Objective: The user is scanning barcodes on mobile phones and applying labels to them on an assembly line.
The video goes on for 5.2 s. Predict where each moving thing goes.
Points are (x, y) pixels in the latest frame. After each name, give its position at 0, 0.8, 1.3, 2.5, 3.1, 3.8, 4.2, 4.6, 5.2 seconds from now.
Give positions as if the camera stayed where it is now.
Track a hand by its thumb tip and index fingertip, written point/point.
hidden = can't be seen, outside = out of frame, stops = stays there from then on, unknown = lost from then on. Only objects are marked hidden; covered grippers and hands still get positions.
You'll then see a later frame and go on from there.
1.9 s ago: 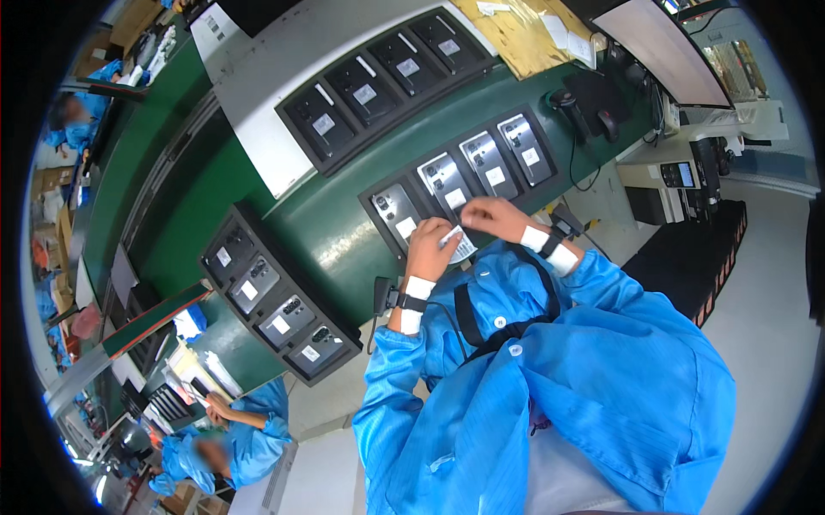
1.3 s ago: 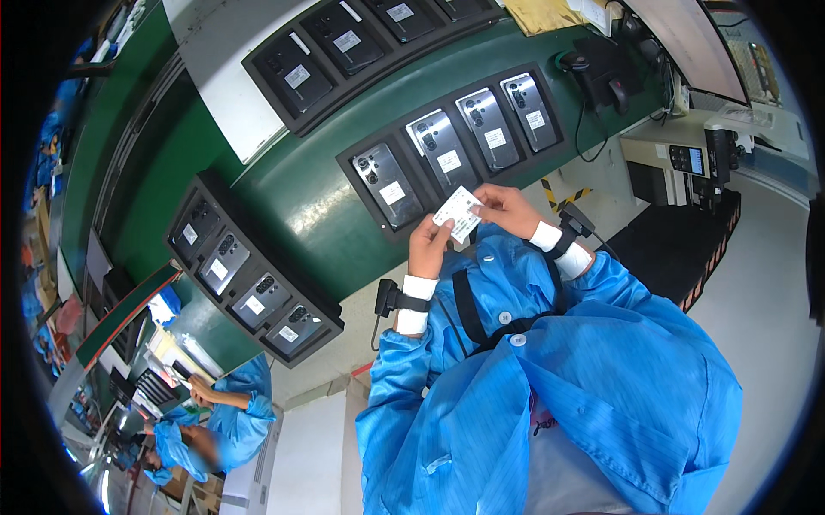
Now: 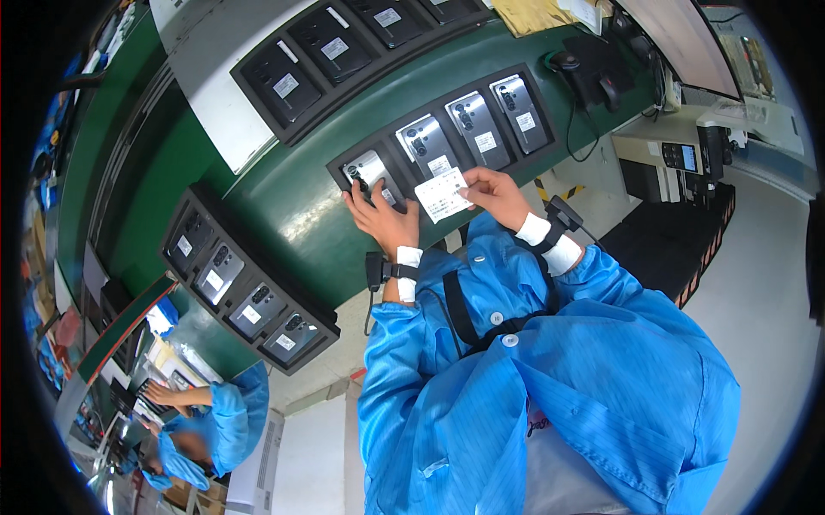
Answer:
black foam tray of four phones: (442, 153) (442, 153) (442, 153) (363, 30) stops
black foam tray of four phones: (240, 291) (240, 291) (240, 291) (240, 291) (248, 279) (376, 204) (426, 170) (393, 188) (458, 148)
silver smartphone with sticker: (374, 183) (364, 196) (364, 200) (277, 85) stops
white barcode label: (443, 194) (381, 170) (377, 166) hidden hidden hidden hidden hidden hidden
left hand: (406, 202)/(380, 182) (395, 211)/(377, 201) (391, 214)/(372, 204) (281, 128)/(256, 133) (250, 342)/(257, 339) (460, 227)/(460, 227) (372, 211)/(359, 203) (296, 249)/(307, 242) (307, 228)/(312, 224)
right hand: (464, 194)/(459, 186) (402, 189)/(383, 162) (420, 183)/(407, 155) outside (366, 229)/(358, 209) (453, 124)/(449, 116) (528, 100)/(523, 97) (494, 116)/(487, 118) (548, 95)/(558, 81)

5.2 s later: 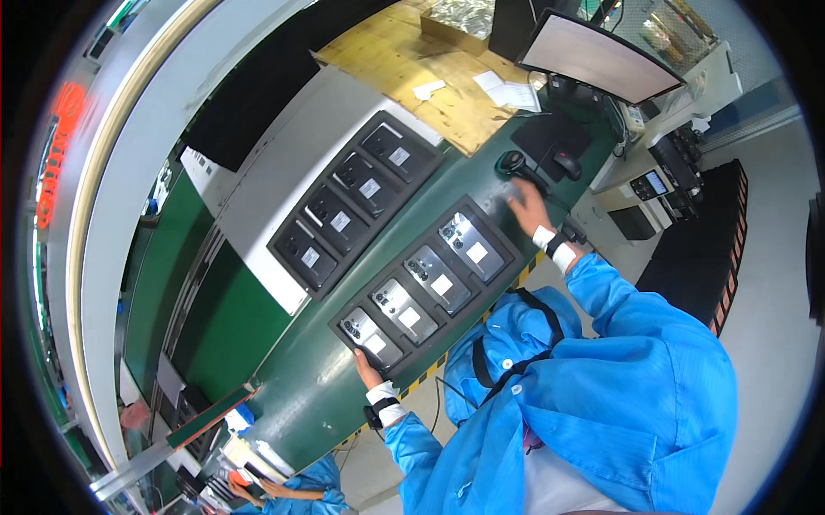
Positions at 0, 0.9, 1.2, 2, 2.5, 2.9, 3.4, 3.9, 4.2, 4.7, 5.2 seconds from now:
black barcode scanner: (521, 169) (510, 229) (477, 259) (411, 328) (465, 255) (512, 178) (512, 176) (521, 181) stops
left hand: (353, 350)/(358, 345) (373, 324)/(373, 325) (373, 322)/(370, 323) (371, 325)/(373, 321) (367, 327)/(367, 323) (360, 328)/(361, 325) (359, 329)/(362, 325) (356, 331)/(362, 326) (359, 328)/(344, 329) (539, 280)/(538, 252) (541, 294)/(541, 266)
right hand: (508, 199)/(514, 180) (521, 244)/(515, 211) (494, 269)/(479, 235) (435, 328)/(404, 303) (480, 267)/(463, 230) (510, 190)/(516, 164) (506, 194)/(505, 184) (502, 201)/(500, 200) (496, 217)/(493, 201) (473, 313)/(469, 304) (483, 309)/(481, 302)

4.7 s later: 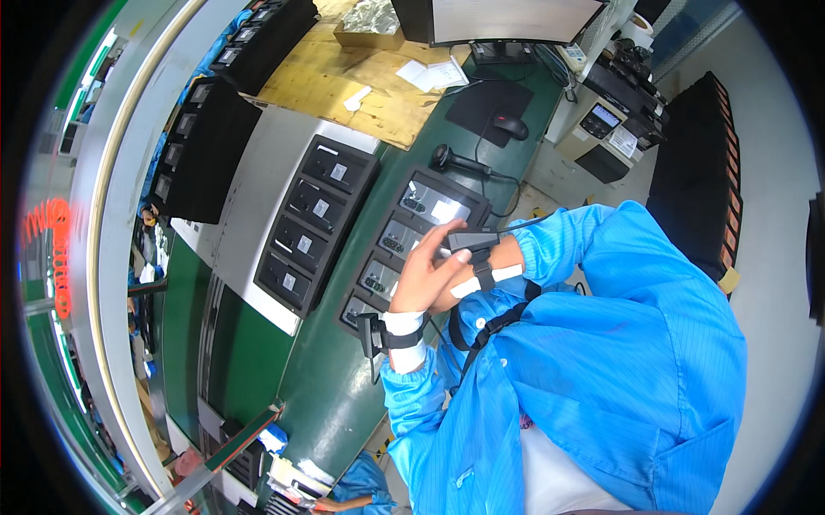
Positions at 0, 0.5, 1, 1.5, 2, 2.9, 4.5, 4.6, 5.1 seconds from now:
left hand: (466, 254)/(463, 227) (473, 268)/(470, 239) (479, 275)/(477, 246) (500, 331)/(488, 271) (421, 326)/(415, 289) (423, 284)/(433, 268) (444, 276)/(437, 260) (445, 275)/(438, 260) (456, 275)/(448, 259)
right hand: (428, 298)/(425, 290) (436, 293)/(434, 286) (448, 294)/(448, 288) (447, 342)/(446, 332) (457, 382)/(460, 368) (625, 25)/(639, 62) (419, 348)/(384, 334) (419, 345)/(386, 330) (419, 330)/(388, 315)

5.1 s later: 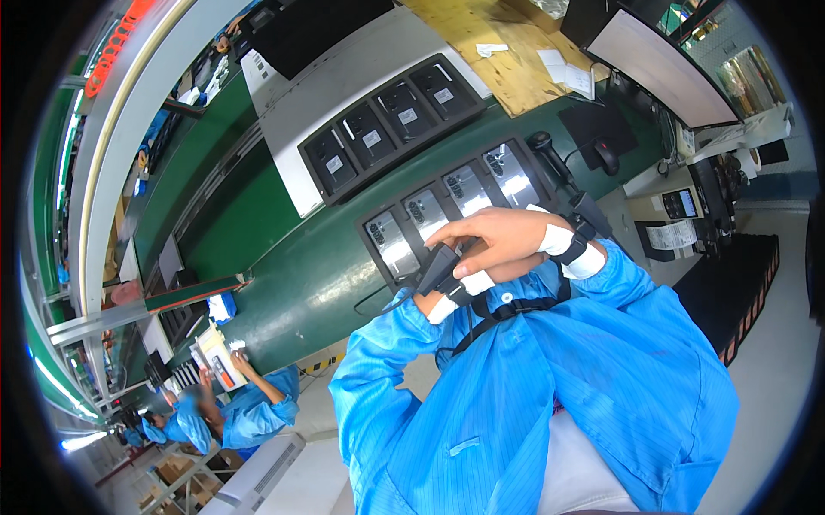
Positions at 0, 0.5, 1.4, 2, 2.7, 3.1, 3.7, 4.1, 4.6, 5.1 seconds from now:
strip of white barcode labels: (670, 236) (670, 236) (671, 234) (673, 246) (571, 226) (546, 211) (540, 221) (547, 204) (552, 191) (546, 194)
white barcode label: hidden hidden hidden hidden hidden hidden hidden (537, 230) (553, 173) (508, 161)
left hand: (513, 244)/(512, 227) (532, 262)/(532, 247) (361, 257)/(354, 261) (359, 255)/(354, 257) (491, 228)/(491, 214) (484, 234)/(479, 205) (504, 230)/(497, 224) (513, 217)/(507, 216) (534, 201)/(531, 197) (522, 210)/(520, 206)
right hand: (462, 272)/(435, 243) (470, 264)/(460, 268) (668, 248)/(671, 254) (666, 241)/(669, 244) (532, 244)/(524, 226) (525, 232)/(518, 221) (521, 219)/(521, 219) (520, 207)/(524, 212) (562, 169)/(562, 160) (519, 168)/(516, 162)

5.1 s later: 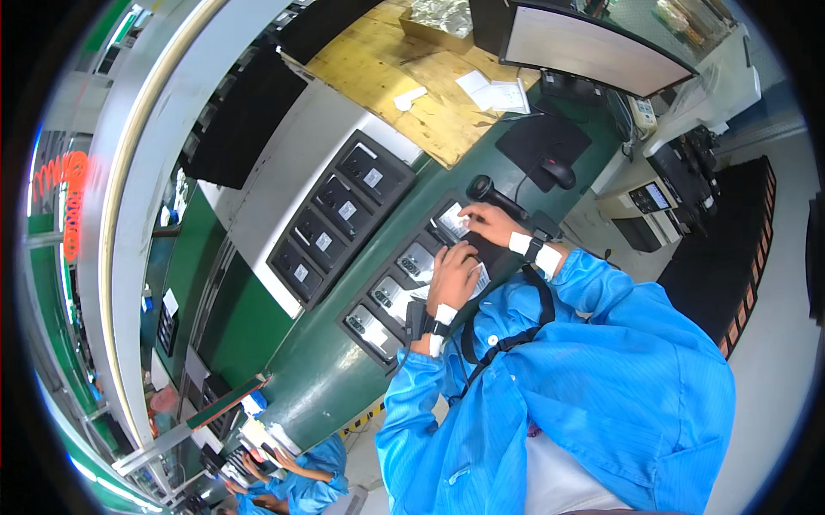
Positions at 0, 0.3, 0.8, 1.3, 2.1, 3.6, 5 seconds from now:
strip of white barcode labels: (478, 281) (477, 280) (471, 285) (440, 310) (440, 307) (440, 305) (420, 325)
left hand: (478, 270)/(476, 266) (477, 271)/(476, 265) (471, 277)/(469, 271) (435, 303)/(429, 294) (434, 302)/(429, 299) (432, 298)/(429, 294) (415, 323)/(413, 318)
right hand: (467, 225)/(464, 218) (470, 237)/(461, 222) (470, 236)/(462, 222) (462, 291)/(465, 278) (450, 283)/(451, 278) (438, 291)/(435, 281) (445, 268)/(447, 261)

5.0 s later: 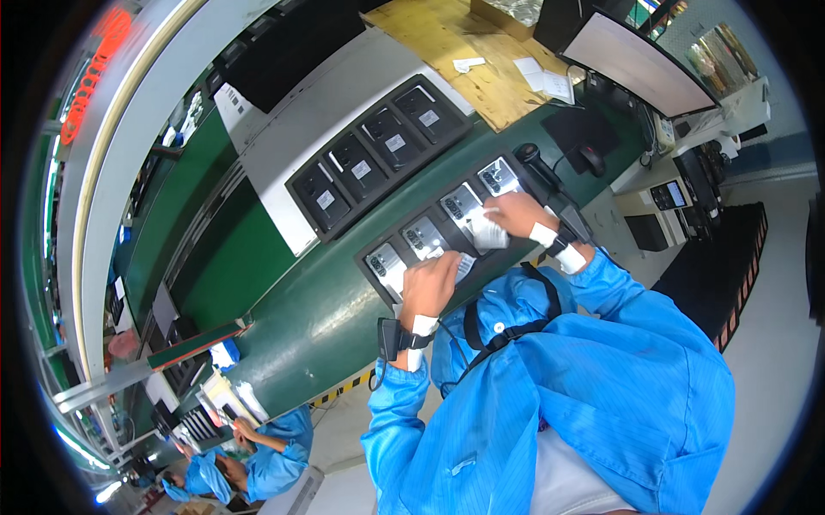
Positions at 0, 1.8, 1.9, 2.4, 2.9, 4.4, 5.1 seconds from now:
strip of white barcode labels: (462, 267) (457, 290) (458, 289) (443, 277) (437, 267) hidden hidden
left hand: (458, 263)/(453, 259) (448, 297)/(446, 292) (451, 300)/(451, 296) (420, 278)/(396, 263) (421, 278)/(404, 272) (398, 305)/(385, 300) (303, 233)/(293, 240)
right hand: (489, 217)/(489, 212) (464, 301)/(457, 288) (464, 294)/(461, 284) (454, 279)/(453, 269) (448, 271)/(447, 259) (537, 202)/(541, 185) (467, 108)/(475, 95)

